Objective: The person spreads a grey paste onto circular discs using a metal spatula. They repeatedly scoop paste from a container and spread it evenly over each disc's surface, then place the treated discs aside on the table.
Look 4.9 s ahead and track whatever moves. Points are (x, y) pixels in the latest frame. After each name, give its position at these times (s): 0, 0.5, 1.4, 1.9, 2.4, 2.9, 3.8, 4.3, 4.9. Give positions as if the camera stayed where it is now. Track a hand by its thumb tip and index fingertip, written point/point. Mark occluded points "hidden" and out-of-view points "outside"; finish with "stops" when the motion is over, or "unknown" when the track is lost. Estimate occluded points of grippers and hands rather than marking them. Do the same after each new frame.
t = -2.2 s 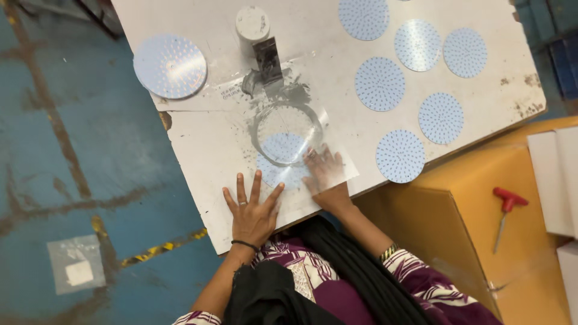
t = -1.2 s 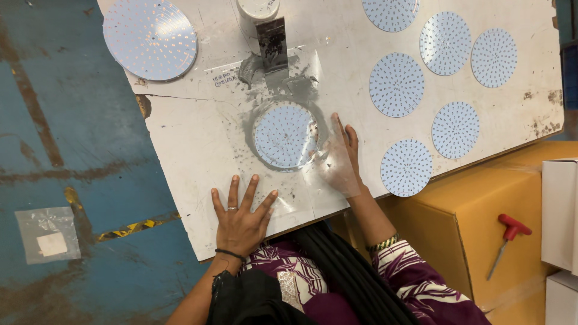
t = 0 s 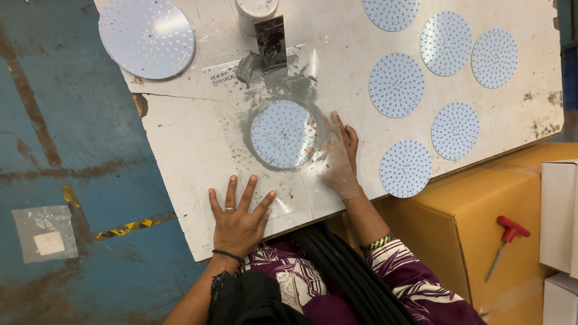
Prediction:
right hand: (314, 152)/(327, 117) (319, 153)/(322, 128) (312, 148)/(317, 121) (316, 152)/(334, 118) (317, 149)/(323, 128) (316, 151)/(323, 123) (312, 151)/(319, 122) (314, 149)/(320, 128) (315, 148)/(320, 128)

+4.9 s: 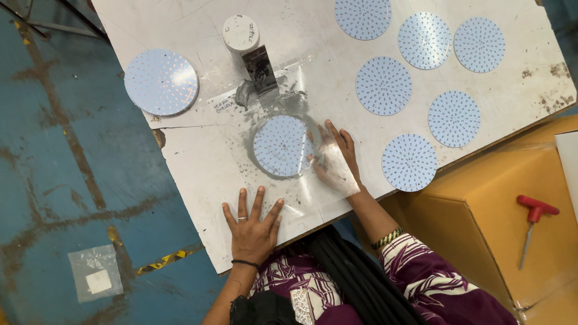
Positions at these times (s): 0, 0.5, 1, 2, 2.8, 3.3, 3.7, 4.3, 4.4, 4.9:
right hand: (313, 157)/(315, 138) (316, 157)/(318, 131) (316, 158)/(322, 130) (316, 156)/(318, 137) (313, 155)/(318, 138) (316, 156)/(323, 136) (320, 154)/(319, 136) (317, 156)/(320, 134) (319, 154)/(321, 133) (356, 100)/(357, 82)

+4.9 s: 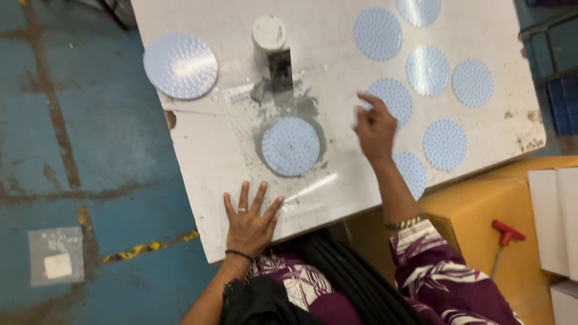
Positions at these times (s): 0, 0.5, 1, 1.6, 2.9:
flat metal spatula: (281, 71) (278, 89) (279, 86) (273, 111) (285, 166)
right hand: (356, 112)/(359, 96) (288, 94)/(280, 78) (298, 87)/(289, 86) (286, 108)/(273, 106) (298, 163)/(285, 162)

